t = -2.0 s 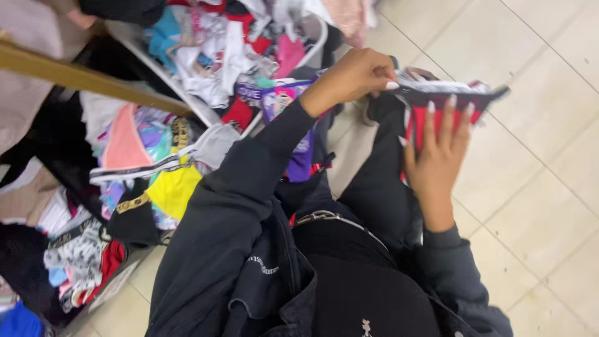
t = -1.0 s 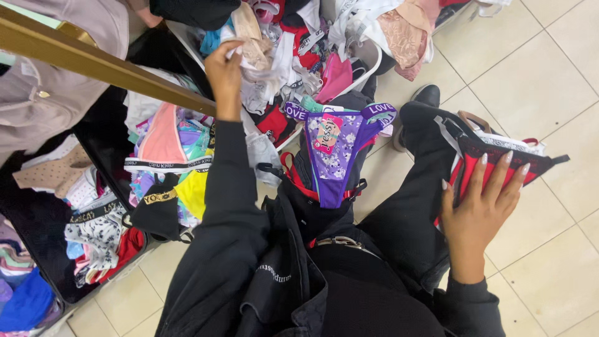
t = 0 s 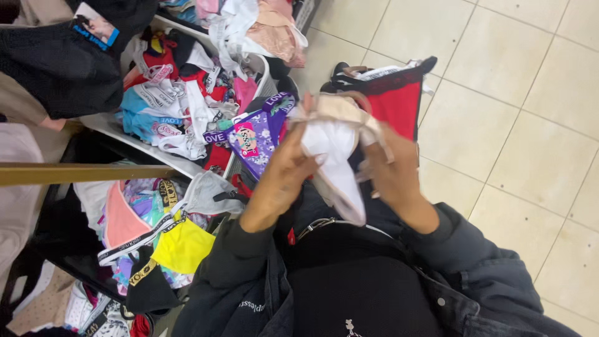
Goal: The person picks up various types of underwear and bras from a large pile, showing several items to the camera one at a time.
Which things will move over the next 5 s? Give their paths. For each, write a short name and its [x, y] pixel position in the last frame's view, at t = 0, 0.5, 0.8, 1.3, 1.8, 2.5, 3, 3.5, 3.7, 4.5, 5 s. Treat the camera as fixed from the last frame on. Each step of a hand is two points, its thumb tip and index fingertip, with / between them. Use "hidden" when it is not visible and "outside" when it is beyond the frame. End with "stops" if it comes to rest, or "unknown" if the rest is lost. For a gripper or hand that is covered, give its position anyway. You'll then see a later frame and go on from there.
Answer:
white thong with beige lace trim: [332, 159] [359, 140] [399, 188] [396, 116] [389, 108] stops
beige lace thong: [351, 114] [432, 192] [444, 190] [429, 137] [428, 141] [301, 157] [307, 163] [327, 166] [314, 169] [304, 179] [329, 123]
left hand: [326, 159]/[319, 114] [338, 163]/[341, 127] [369, 217]/[400, 190] [372, 120]/[372, 76] [394, 165]/[385, 127] [232, 154]/[246, 147] [287, 162]/[291, 157] [279, 166]/[287, 159] [269, 147]/[273, 132] [279, 183]/[290, 156] [262, 166]/[268, 157]
right hand: [365, 144]/[363, 144] [435, 183]/[411, 155] [438, 187]/[428, 181] [426, 94]/[423, 97] [442, 135]/[443, 110] [344, 165]/[338, 162] [318, 175]/[313, 150] [360, 168]/[349, 175] [337, 205]/[336, 222] [318, 200]/[314, 196] [373, 112]/[353, 95]

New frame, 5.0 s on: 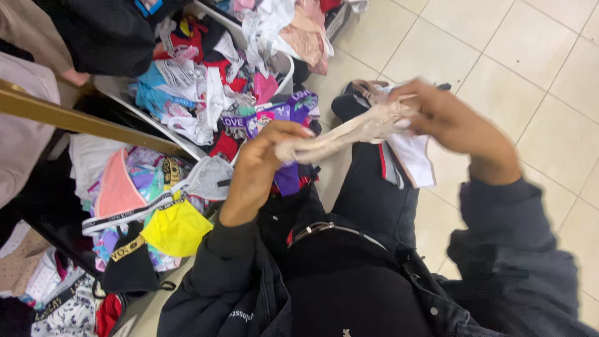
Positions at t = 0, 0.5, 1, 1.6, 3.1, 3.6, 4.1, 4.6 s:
beige lace thong: [351, 131] outside outside stops
white string thong: hidden hidden hidden [211, 95] [194, 122] [270, 168] [299, 194] [290, 133]
left hand: [294, 154]/[300, 146] outside [315, 39]/[323, 18] [213, 88]/[212, 93] [153, 108]/[146, 113] [259, 156]/[266, 133] [273, 177]/[306, 176] [230, 153]/[223, 160]
right hand: [399, 125]/[382, 107] outside [401, 75]/[395, 45] [381, 152]/[405, 120] [254, 160]/[244, 146] [280, 159]/[272, 167] [325, 166]/[317, 167] [396, 91]/[390, 86]

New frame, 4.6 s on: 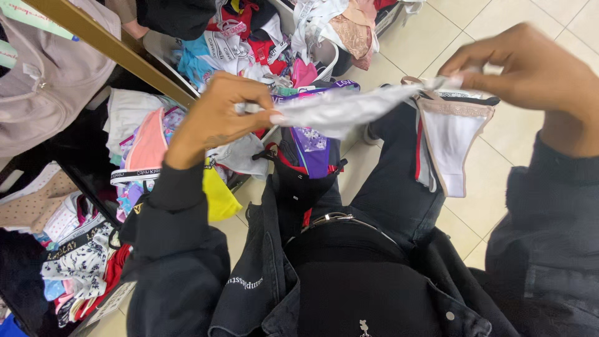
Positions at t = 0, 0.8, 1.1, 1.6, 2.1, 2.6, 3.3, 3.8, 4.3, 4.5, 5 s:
white string thong: [342, 110] [297, 95] [284, 180] [294, 192] [315, 194] [300, 203] stops
cream thong with black lettered straps: hidden hidden hidden hidden hidden hidden hidden [261, 72] [250, 62] [243, 58] [275, 65]
left hand: [283, 119]/[271, 126] [197, 104]/[190, 104] [196, 181]/[183, 179] [252, 165]/[248, 163] [320, 216]/[310, 178] [257, 82]/[258, 81] [242, 66]/[245, 61] [268, 97]/[262, 71] [246, 72]/[251, 65] [244, 41]/[245, 35] [239, 55]/[238, 10]
right hand: [452, 87]/[445, 82] [457, 52]/[453, 71] [422, 170]/[420, 185] [379, 181]/[377, 188] [364, 173]/[361, 164] [357, 183]/[350, 162] [350, 185]/[344, 171] [350, 185]/[344, 176] [351, 187]/[344, 176] [358, 176]/[350, 167] [317, 132]/[322, 105]

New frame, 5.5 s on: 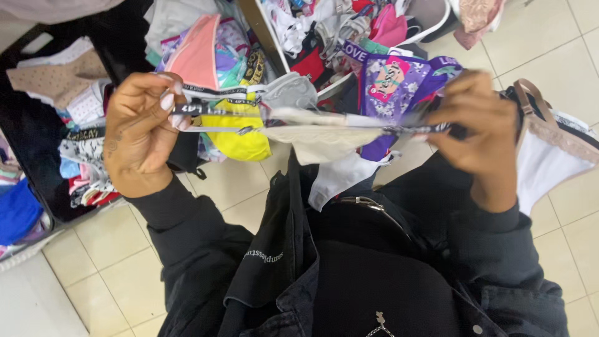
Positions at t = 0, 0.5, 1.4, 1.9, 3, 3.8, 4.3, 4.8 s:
cream thong with black lettered straps: [323, 139] [292, 110] [295, 89] [308, 104] stops
grey thong with lace trim: hidden hidden hidden [348, 21] outside [441, 2] stops
left hand: [173, 108]/[172, 90] [185, 134]/[182, 121] [311, 108]/[307, 82] [349, 43]/[356, 10] outside [394, 25]/[408, 3] outside outside
right hand: [412, 141]/[423, 128] [361, 73]/[364, 56] [389, 151]/[384, 145] [380, 153]/[376, 144] [392, 156]/[387, 147] [402, 159]/[397, 148] [402, 161]/[398, 150] [399, 152]/[398, 135]

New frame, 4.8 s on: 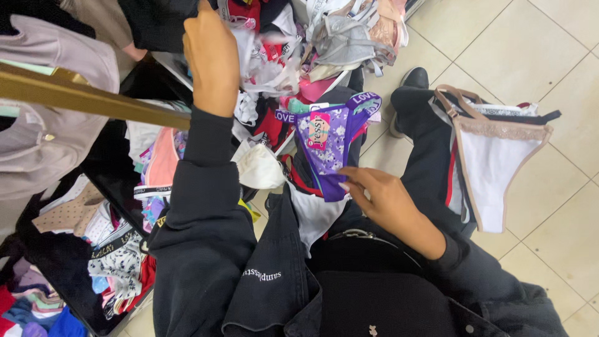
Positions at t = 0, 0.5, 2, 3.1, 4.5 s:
grey string thong with metal rings: [257, 61] [234, 94] [335, 199] [446, 271] [444, 240]
left hand: [211, 28]/[213, 24] [229, 121]/[175, 32] [272, 219]/[248, 178] [311, 231]/[331, 200] [286, 78]/[285, 67]
right hand: [346, 192]/[340, 177] [337, 200]/[319, 163] [480, 159]/[453, 116] outside [452, 254]/[456, 252]

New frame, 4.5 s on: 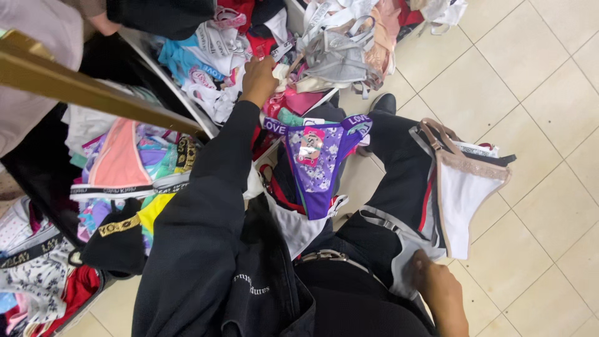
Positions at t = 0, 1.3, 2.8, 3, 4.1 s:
grey thong with lace trim: [337, 61] [399, 70] [471, 183] stops
left hand: [277, 81]/[278, 69] [393, 35]/[397, 51] [456, 140]/[511, 112] unknown
right hand: [417, 272]/[419, 269] [472, 251]/[472, 233] [458, 246]/[476, 251] [468, 245]/[483, 236] [437, 236]/[443, 225]

